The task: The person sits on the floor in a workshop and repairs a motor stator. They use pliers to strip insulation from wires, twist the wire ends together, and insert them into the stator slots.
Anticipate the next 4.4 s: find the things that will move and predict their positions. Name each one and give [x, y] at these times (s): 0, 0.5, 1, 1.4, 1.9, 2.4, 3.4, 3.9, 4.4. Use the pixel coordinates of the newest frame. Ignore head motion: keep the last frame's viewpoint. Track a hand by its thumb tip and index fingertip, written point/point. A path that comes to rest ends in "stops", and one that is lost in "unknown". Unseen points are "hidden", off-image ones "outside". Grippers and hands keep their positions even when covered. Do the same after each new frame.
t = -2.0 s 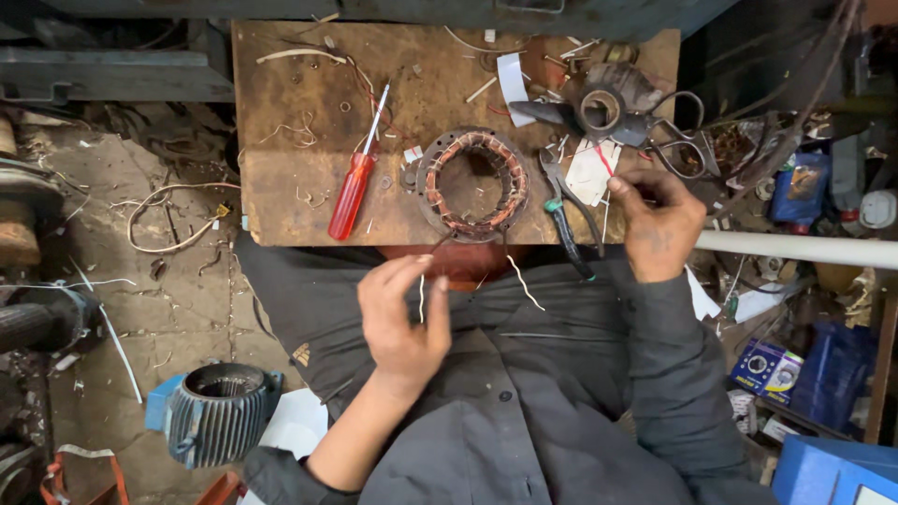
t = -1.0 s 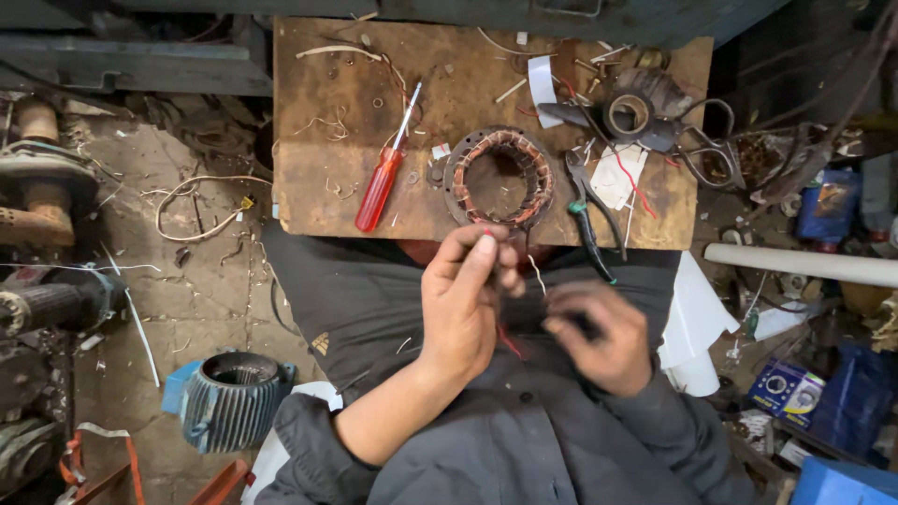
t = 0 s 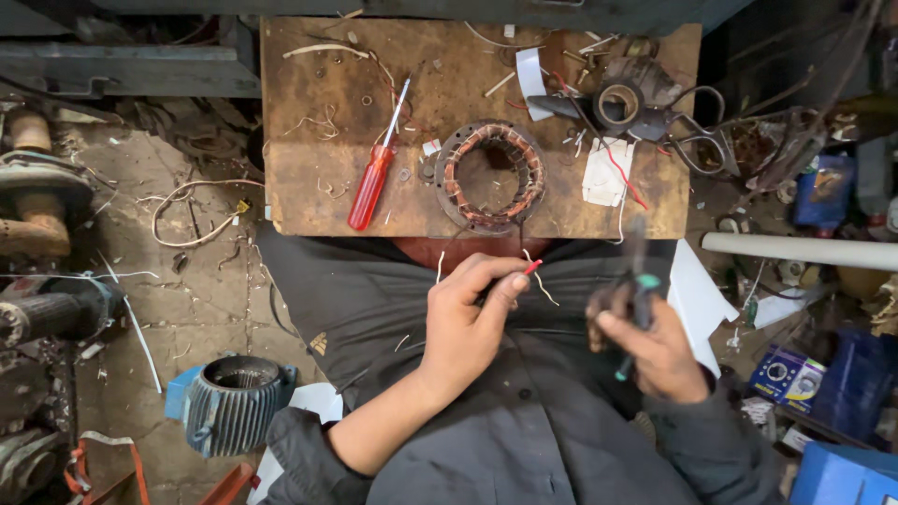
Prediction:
pliers with black and green handles: [636, 288] [588, 313] [597, 327] [600, 328] [592, 328] [594, 330] [595, 212] stops
short red sleeved wire: [494, 285] [515, 296] [521, 323] [524, 330] [520, 324] [521, 320] [468, 295] [487, 305] [480, 304]
left hand: [520, 276]/[524, 266] [539, 292]/[538, 276] [544, 321]/[546, 323] [548, 325]/[552, 338] [541, 327]/[539, 319] [539, 320]/[542, 312] [482, 284]/[486, 275] [505, 299]/[513, 299] [496, 302]/[503, 292]
right hand: [600, 320]/[610, 317] [590, 332]/[583, 300] [600, 331]/[601, 305] [599, 327]/[603, 307] [605, 338]/[597, 306] [607, 345]/[602, 323] [598, 244]/[606, 212] [581, 257]/[591, 240] [529, 292]/[522, 295]

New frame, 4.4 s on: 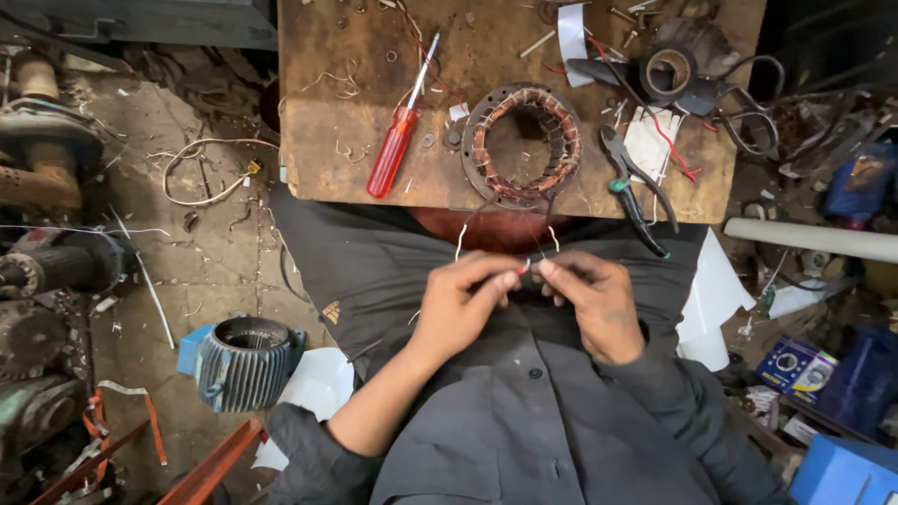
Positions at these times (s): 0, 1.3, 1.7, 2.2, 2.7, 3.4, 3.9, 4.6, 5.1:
short red sleeved wire: [494, 278] [499, 255] stops
left hand: [511, 276]/[519, 266] [523, 250]/[531, 242] [520, 247]/[528, 239] [519, 250]/[526, 236] [522, 246]/[529, 233] stops
right hand: [545, 267]/[537, 270] [542, 250]/[549, 247] [569, 237]/[577, 223] [553, 244]/[546, 244] [550, 237]/[553, 243] [568, 241]/[575, 225] [565, 240]/[587, 218] [553, 233]/[549, 242] [554, 240]/[547, 247]

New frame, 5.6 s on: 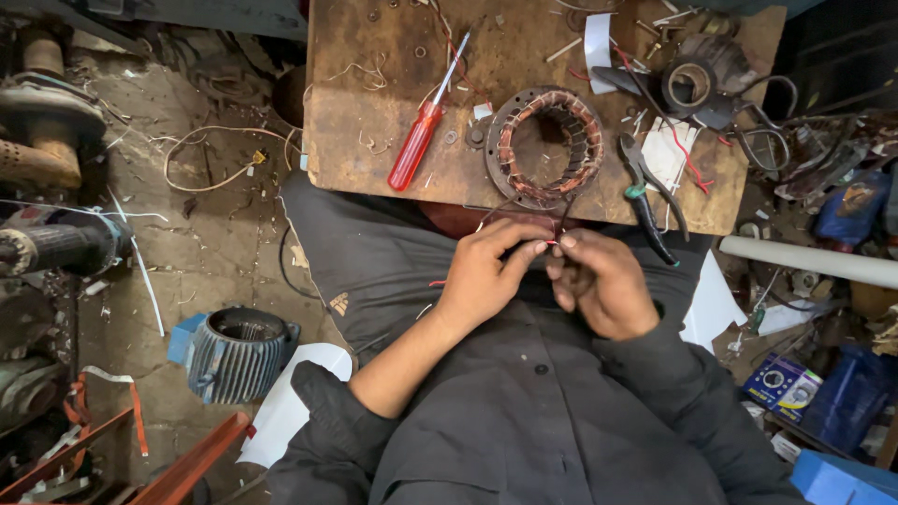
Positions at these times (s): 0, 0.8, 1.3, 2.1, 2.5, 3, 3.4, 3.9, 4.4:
right hand: [570, 239]/[559, 250] [564, 247]/[574, 246] [560, 242]/[565, 240] [562, 253]/[580, 239] [573, 246]/[589, 230] [577, 244]/[593, 229] [567, 241]/[583, 230] [582, 240]/[569, 240] [593, 240]/[576, 251]

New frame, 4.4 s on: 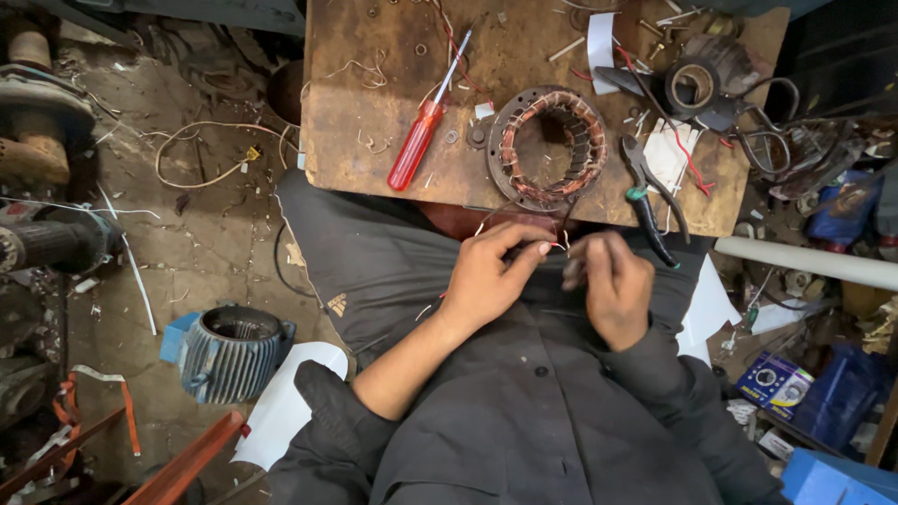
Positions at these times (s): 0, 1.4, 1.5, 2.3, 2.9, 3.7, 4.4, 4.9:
pliers with black and green handles: [647, 188] [647, 188] [647, 188] [647, 188] [647, 188] [647, 188] [666, 211] [629, 316]
short red sleeved wire: [509, 257] [533, 267] [534, 267] [533, 271] [535, 269] [553, 271] stops
short red sleeved wire: [671, 126] [671, 126] [671, 126] [671, 126] [671, 126] [554, 293] [516, 297] [555, 290]
left hand: [543, 247]/[548, 235] [529, 278]/[538, 268] [536, 276]/[547, 269] [537, 252]/[544, 242] [535, 273]/[529, 247] [515, 288]/[543, 271] [522, 270]/[544, 248] [583, 285]/[593, 268]
right hand: [592, 242]/[575, 252] [517, 297]/[514, 287] [527, 299]/[526, 289] [529, 308]/[535, 269] [671, 192]/[685, 178] [579, 317]/[588, 303] [653, 221]/[675, 222] [601, 324]/[612, 296]

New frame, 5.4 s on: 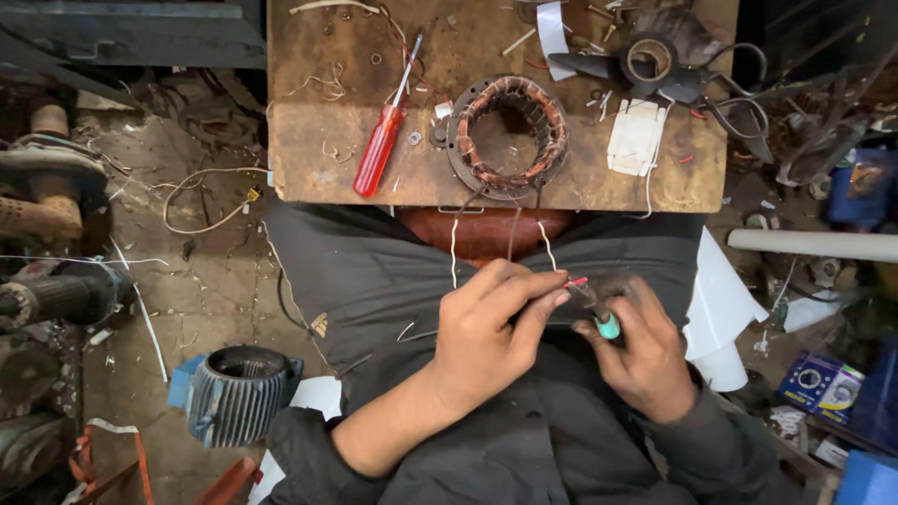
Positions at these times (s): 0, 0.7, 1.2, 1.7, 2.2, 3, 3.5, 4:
pliers with black and green handles: [605, 316] [601, 324] [601, 330] [607, 342] [607, 332] [627, 153] [617, 154] [617, 154]
short red sleeved wire: [533, 297] [532, 310] [528, 329] [529, 347] [533, 312] [453, 203] [449, 212] [445, 214]
copper-wound motor stator: [507, 136] [507, 136] [507, 136] [507, 136] [507, 136] [507, 136] [511, 150] [512, 160]
left hand: [559, 293]/[560, 275] [550, 311]/[547, 295] [543, 326]/[547, 310] [537, 340]/[552, 334] [549, 296]/[559, 304] [466, 196]/[473, 194] [447, 195]/[462, 206] [445, 204]/[452, 206]
right hand: [582, 322]/[599, 303] [608, 328]/[615, 310] [607, 321]/[614, 310] [598, 320]/[620, 317] [576, 362]/[575, 342] [620, 195]/[642, 160] [589, 134]/[570, 130] [574, 209]/[570, 204]

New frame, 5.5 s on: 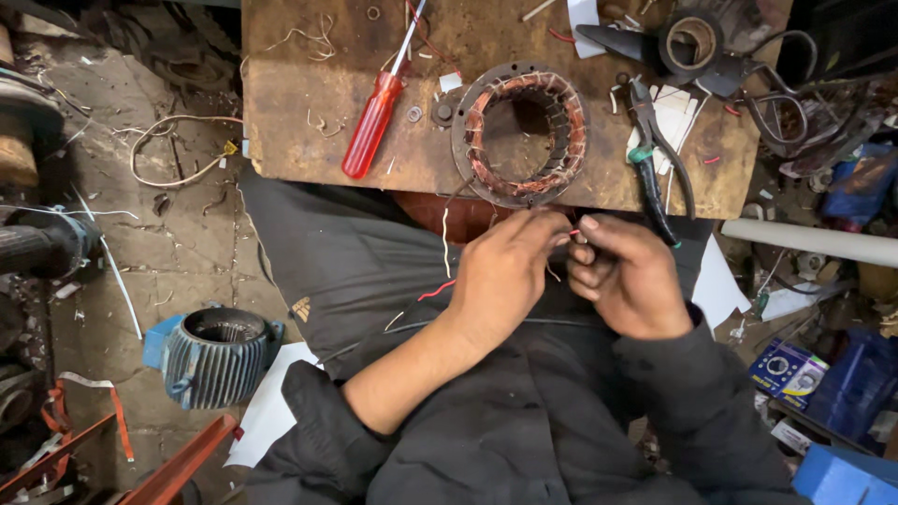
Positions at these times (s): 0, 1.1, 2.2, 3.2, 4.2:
right hand: [583, 232]/[587, 229] [602, 229]/[603, 228] [601, 221]/[587, 231] [620, 217]/[606, 225] [619, 219]/[598, 239]

